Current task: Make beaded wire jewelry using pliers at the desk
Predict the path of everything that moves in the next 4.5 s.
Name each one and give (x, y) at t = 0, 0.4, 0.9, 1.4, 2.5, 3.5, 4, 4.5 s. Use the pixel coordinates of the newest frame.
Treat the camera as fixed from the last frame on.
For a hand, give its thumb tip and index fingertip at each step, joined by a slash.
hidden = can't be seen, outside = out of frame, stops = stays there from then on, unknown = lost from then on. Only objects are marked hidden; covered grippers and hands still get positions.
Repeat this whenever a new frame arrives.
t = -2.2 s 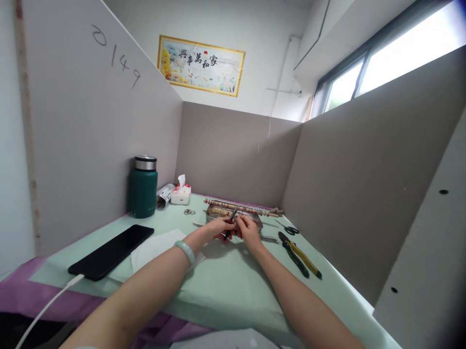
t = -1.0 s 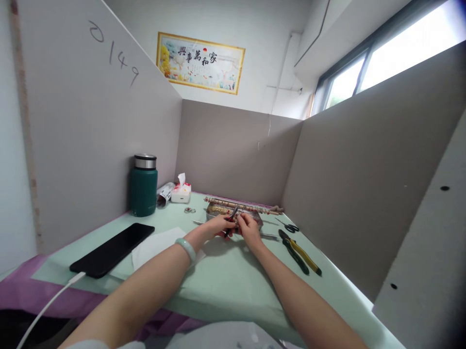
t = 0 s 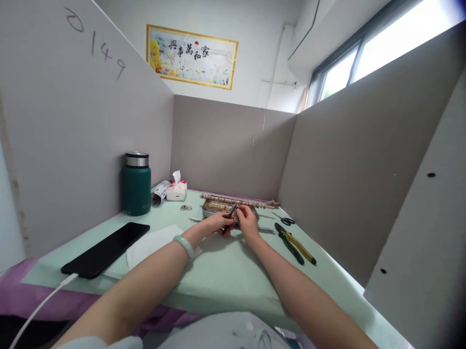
small dark-handled jewelry pliers: (229, 215) (224, 202) (224, 200) (224, 201) (224, 203) (225, 213) stops
left hand: (238, 222)/(233, 224) (232, 212)/(230, 209) (231, 210)/(228, 208) (229, 210)/(228, 208) (227, 213)/(228, 211) (224, 221)/(224, 220) (225, 221)/(226, 222) (226, 221)/(227, 222)
right hand: (238, 209)/(237, 209) (232, 212)/(231, 213) (230, 212)/(230, 216) (229, 211)/(229, 215) (232, 210)/(232, 211) (236, 210)/(236, 210) stops

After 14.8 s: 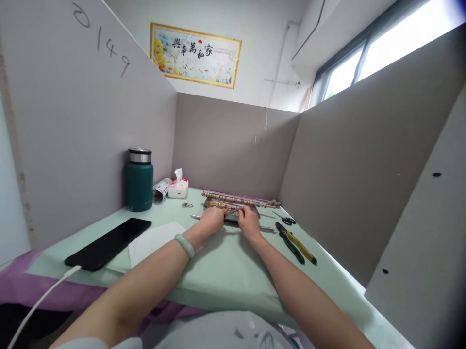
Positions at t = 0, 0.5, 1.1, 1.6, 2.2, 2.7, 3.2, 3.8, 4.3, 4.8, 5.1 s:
left hand: (224, 217)/(224, 217) (226, 217)/(224, 217) (222, 215)/(225, 210) (224, 215)/(225, 213) (227, 216)/(227, 218) (233, 222)/(232, 224) (233, 226)/(232, 228) (238, 221)/(234, 228) stops

